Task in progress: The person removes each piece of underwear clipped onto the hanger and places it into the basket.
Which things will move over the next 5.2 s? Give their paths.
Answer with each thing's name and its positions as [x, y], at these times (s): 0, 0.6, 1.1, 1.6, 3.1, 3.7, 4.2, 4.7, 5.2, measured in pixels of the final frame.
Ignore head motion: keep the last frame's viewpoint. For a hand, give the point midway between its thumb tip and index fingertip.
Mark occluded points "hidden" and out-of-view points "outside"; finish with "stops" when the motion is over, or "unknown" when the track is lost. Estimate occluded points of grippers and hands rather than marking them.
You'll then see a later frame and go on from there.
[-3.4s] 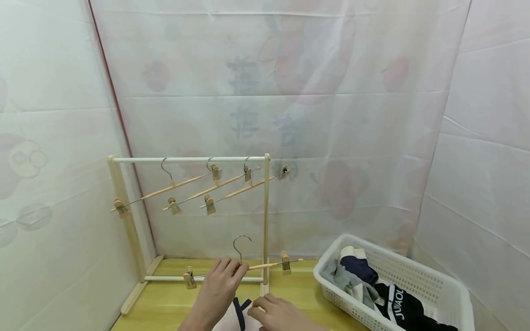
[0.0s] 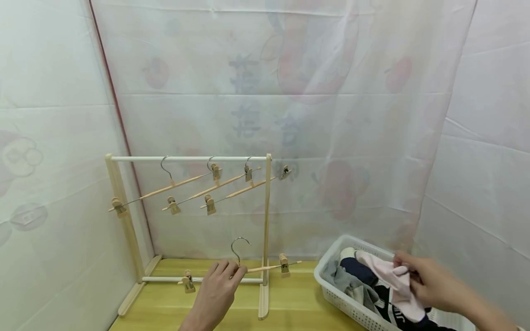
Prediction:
wooden clip hanger: [239, 270] [238, 272] [241, 272] [243, 272] [236, 276] [230, 278] [226, 280] [218, 280] [207, 280]
pink underwear with navy trim: [397, 283] [418, 276] [416, 281] [405, 285] [413, 294] stops
left hand: [242, 277] [241, 279] [243, 280] [246, 280] [238, 283] [232, 284] [227, 288] [219, 288] [208, 288]
right hand: [408, 277] [430, 273] [427, 278] [422, 291] [375, 243] [323, 222] [288, 211] [271, 203] [270, 205]

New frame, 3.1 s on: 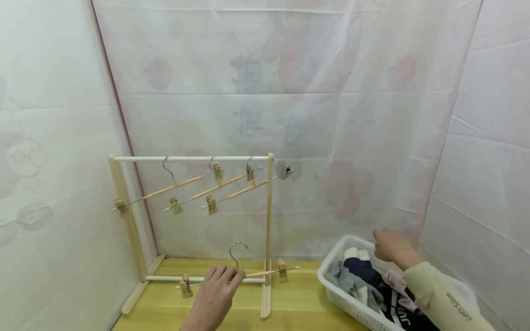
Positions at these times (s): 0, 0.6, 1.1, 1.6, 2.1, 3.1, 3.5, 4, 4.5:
wooden clip hanger: [238, 276] [232, 278] [227, 280] [220, 280] [209, 280] [145, 252] [124, 237] [109, 218] hidden
left hand: [239, 283] [233, 285] [228, 288] [221, 288] [210, 288] [147, 256] [129, 239] [115, 223] unknown
right hand: [379, 244] [325, 222] [290, 211] [273, 203] stops

